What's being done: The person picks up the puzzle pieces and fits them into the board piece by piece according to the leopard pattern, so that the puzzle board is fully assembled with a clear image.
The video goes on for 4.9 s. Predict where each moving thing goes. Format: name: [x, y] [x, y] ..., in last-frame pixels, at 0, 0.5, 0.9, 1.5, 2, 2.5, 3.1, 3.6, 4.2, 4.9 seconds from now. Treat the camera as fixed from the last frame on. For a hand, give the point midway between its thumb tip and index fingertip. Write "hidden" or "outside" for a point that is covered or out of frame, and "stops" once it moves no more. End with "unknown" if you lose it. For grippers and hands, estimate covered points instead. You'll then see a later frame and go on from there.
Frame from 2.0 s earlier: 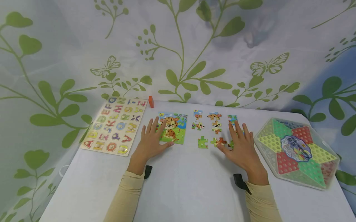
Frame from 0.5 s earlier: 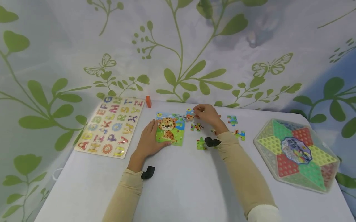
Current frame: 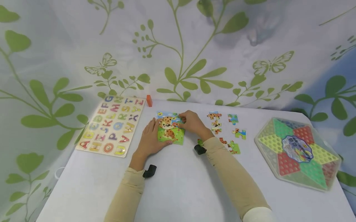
blue corner puzzle piece with yellow bee: [176, 120] [166, 119] [162, 116] stops
puzzle piece with leopard forehead: [215, 116] [215, 116] [215, 116] [215, 116] [215, 116] [215, 116] [214, 115] [182, 119] [170, 118] [171, 117]
right hand: [180, 121] [172, 119] [167, 118] [166, 118] [166, 117] [196, 113] [219, 114] [190, 116] [175, 115] [175, 115]

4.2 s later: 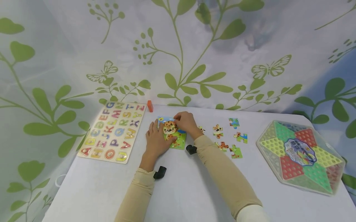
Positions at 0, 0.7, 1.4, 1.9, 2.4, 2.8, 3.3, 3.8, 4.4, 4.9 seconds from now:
blue corner puzzle piece with foliage: [234, 123] [234, 123] [234, 123] [234, 123] [234, 122] [234, 122] [216, 120] [183, 123] stops
right hand: [176, 120] [176, 120] [178, 123] [207, 117] [237, 122] [238, 121] [219, 117] [188, 121] [184, 121] [184, 123]

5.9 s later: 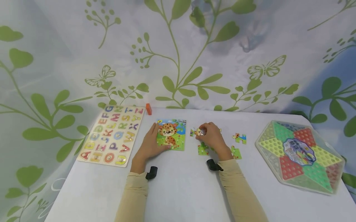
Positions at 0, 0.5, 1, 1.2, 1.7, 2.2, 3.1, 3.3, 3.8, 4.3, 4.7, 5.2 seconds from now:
puzzle piece with leopard cheek: [196, 133] [177, 131] [162, 132] stops
puzzle piece with leopard face: [216, 133] [216, 133] [216, 133] [216, 133] [216, 133] [216, 133] [216, 133] [216, 133] [216, 132] [199, 130] [171, 130] [169, 132]
right hand: [200, 133] [182, 131] [166, 131] [165, 133] [164, 134] [164, 136] [192, 128] [211, 129] [219, 134] [203, 127] [175, 129] [172, 130]

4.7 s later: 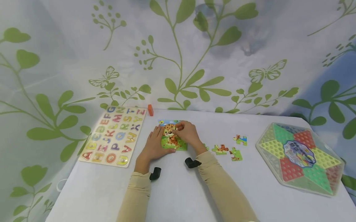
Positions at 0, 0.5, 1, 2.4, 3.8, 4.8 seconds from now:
blue-green puzzle piece with leopard tail: [240, 140] [240, 140] [240, 140] [240, 138] [201, 131] [181, 129]
right hand: [176, 130] [173, 131] [174, 131] [237, 135] [205, 129] [184, 131]

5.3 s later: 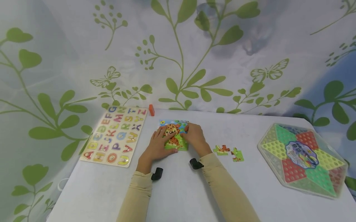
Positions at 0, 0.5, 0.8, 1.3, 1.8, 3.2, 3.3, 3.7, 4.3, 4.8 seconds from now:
green grass corner puzzle piece: [205, 151] [205, 151] [205, 150] [205, 150] [201, 149] [161, 141] stops
left hand: [179, 142] [179, 140] [174, 138] [167, 138] stops
right hand: [186, 134] [202, 138] [206, 150] [206, 150] [201, 146] [163, 137] [164, 138] [166, 139] [215, 141] [226, 151]

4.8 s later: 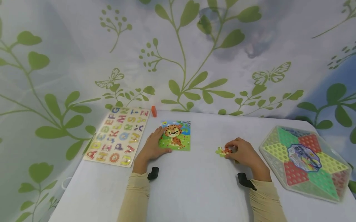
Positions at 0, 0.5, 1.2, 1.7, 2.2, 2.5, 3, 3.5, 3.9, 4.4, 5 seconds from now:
puzzle piece with leopard paws: [224, 152] [206, 147] [174, 143] [173, 143] [173, 143] stops
green corner puzzle piece with orange patch: [239, 157] [239, 157] [239, 157] [239, 157] [239, 157] [239, 157] [239, 157] [239, 157] [239, 156] [239, 156] [228, 157]
right hand: [227, 153] [211, 145] [177, 140] [177, 140] [178, 141] [178, 141] [179, 143] [205, 148] [239, 153] [239, 157] [231, 152]

